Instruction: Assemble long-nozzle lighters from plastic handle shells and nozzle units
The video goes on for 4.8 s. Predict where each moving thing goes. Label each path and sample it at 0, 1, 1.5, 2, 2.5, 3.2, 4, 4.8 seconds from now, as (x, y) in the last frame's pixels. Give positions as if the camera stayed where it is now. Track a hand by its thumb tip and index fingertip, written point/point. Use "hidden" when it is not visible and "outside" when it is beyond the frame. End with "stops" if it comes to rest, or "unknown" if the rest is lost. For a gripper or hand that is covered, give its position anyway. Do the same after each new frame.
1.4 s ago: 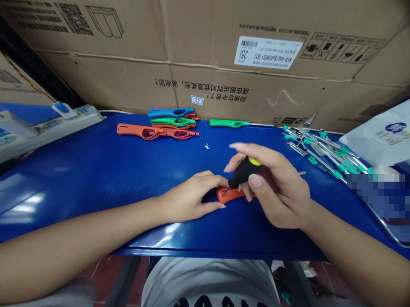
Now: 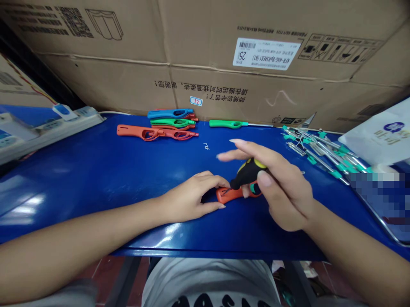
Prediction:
black and yellow screwdriver: hidden (246, 181) (239, 173) (243, 178) (245, 190) (240, 183) (240, 177) (246, 177)
right hand: (254, 182)/(232, 153) (238, 189)/(227, 165) (243, 185)/(225, 157) (239, 187)/(228, 161) (238, 194)/(229, 169) (237, 194)/(225, 180) (231, 191)/(227, 164) (235, 188)/(230, 165)

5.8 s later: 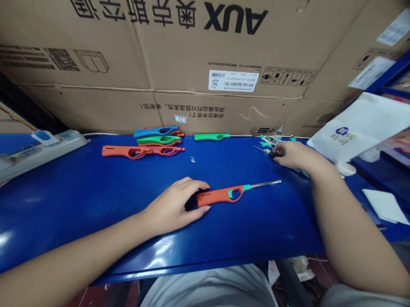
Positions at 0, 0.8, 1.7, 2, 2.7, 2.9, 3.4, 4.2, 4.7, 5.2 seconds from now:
black and yellow screwdriver: (274, 153) hidden (282, 167) stops
assembled orange long-nozzle lighter: (229, 194) (230, 195) (213, 142) stops
orange handle shell half: (126, 151) (126, 151) (126, 151) (126, 151) (126, 151) (126, 151) (125, 152) (160, 196) (212, 198) (213, 191)
orange handle shell half: (126, 153) (126, 153) (126, 153) (126, 153) (126, 153) (126, 153) (126, 154) (160, 199) (212, 201) (213, 193)
left hand: (206, 208)/(210, 191) (208, 206)/(217, 188) (202, 145)/(205, 141) (205, 146)/(205, 140) (167, 160)/(167, 161) (158, 158)/(159, 154) (129, 161)/(138, 146) (154, 204)/(160, 202) (212, 208)/(216, 190) (198, 197)/(204, 184)
right hand: (278, 161)/(272, 155) (250, 159)/(245, 155) (232, 173)/(226, 169) (233, 174)/(226, 169) (230, 176)/(241, 181) (229, 177)/(243, 182) (229, 177)/(241, 182) (228, 177)/(241, 182) (227, 176)/(236, 180) (225, 202)/(226, 192)

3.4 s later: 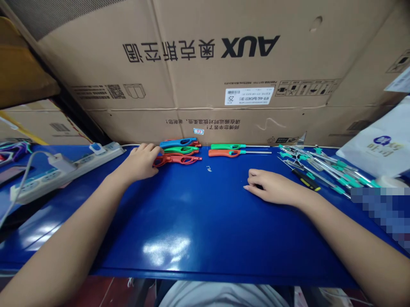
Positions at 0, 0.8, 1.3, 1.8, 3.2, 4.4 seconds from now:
orange handle shell half: (154, 160) (181, 201) (229, 207) (229, 200) (239, 198) (235, 205)
orange handle shell half: (154, 162) (182, 204) (228, 210) (229, 203) (230, 190) (230, 186)
left hand: (155, 168)/(163, 155) (175, 208)/(180, 206) (228, 217)/(232, 199) (215, 205)/(221, 193) (217, 197)/(220, 181) (218, 203)/(223, 194)
right hand: (245, 187)/(258, 193) (244, 187)/(259, 193) (244, 186)/(253, 191) (241, 212)/(243, 202) (247, 186)/(245, 193) (247, 196)/(244, 197)

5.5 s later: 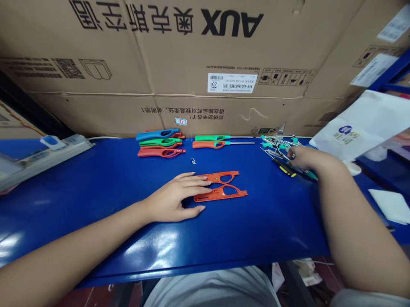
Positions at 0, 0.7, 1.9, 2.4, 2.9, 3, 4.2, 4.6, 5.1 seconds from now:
metal nozzle unit with wires: hidden (290, 138) (296, 130) (292, 132) (290, 129) (290, 131) (295, 134) (293, 136) (290, 138)
left hand: (201, 209)/(212, 192) (201, 205)/(211, 192) (286, 137)/(282, 131) (285, 136)/(282, 132) (286, 135)/(281, 136) (286, 137)/(281, 137) (282, 145)/(283, 141) (283, 142)/(283, 139) (283, 137)/(282, 136)
right hand: (283, 165)/(285, 161) (288, 142)/(288, 136) (299, 134)/(293, 131) (295, 131)/(294, 142) (294, 127)/(291, 131) (291, 125)/(291, 135) (308, 128)/(301, 135) (304, 131)/(300, 137) (297, 137)/(295, 144)

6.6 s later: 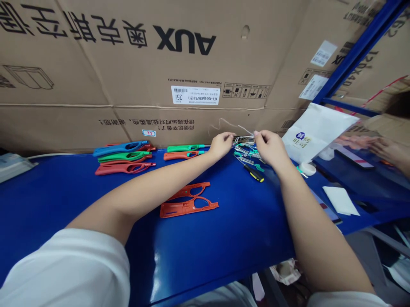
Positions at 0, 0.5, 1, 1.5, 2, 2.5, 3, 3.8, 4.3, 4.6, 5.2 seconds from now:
metal nozzle unit with wires: (251, 137) (193, 188) (185, 203) (184, 203) (182, 202) (182, 201) (182, 202) (182, 209) (182, 209) (182, 211) (180, 216)
left hand: (238, 133)/(237, 134) (195, 187)/(196, 191) (172, 208)/(174, 214) (164, 199)/(167, 202) (166, 203)/(166, 216) (160, 205)/(165, 208) (158, 214)/(171, 209) (166, 218)/(171, 216) (167, 219)/(169, 221) (167, 226)/(171, 226) (173, 225)/(178, 215)
right hand: (255, 133)/(256, 144) (195, 190)/(206, 198) (186, 213)/(183, 207) (186, 209)/(182, 207) (188, 209)/(181, 206) (189, 204)/(184, 205) (191, 202)/(185, 201) (189, 208)/(186, 209) (192, 206)/(187, 209) (190, 207)/(187, 208) (185, 215)/(185, 214)

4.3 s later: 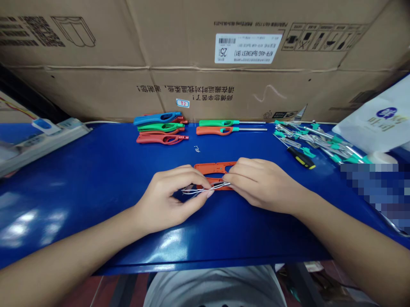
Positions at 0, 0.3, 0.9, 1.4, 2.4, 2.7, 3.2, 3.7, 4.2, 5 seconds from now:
metal nozzle unit with wires: (224, 183) (224, 185) (221, 189) (220, 188) (218, 188) (218, 189) (221, 186) (219, 187) (221, 190) (226, 198)
left hand: (211, 190)/(214, 192) (211, 197)/(216, 198) (214, 197)/(220, 189) (213, 193)/(218, 186) (211, 193)/(219, 190) (213, 194)/(219, 192) (215, 192)/(216, 193) (214, 202)/(215, 201) (213, 201)/(215, 207) (214, 211)/(213, 216)
right hand: (234, 182)/(226, 183) (232, 182)/(226, 183) (227, 190)/(224, 188) (224, 191)/(218, 186) (228, 192)/(217, 189) (228, 193)/(219, 189) (224, 189)/(224, 187) (229, 185)/(223, 185) (227, 191)/(226, 192) (219, 204)/(234, 201)

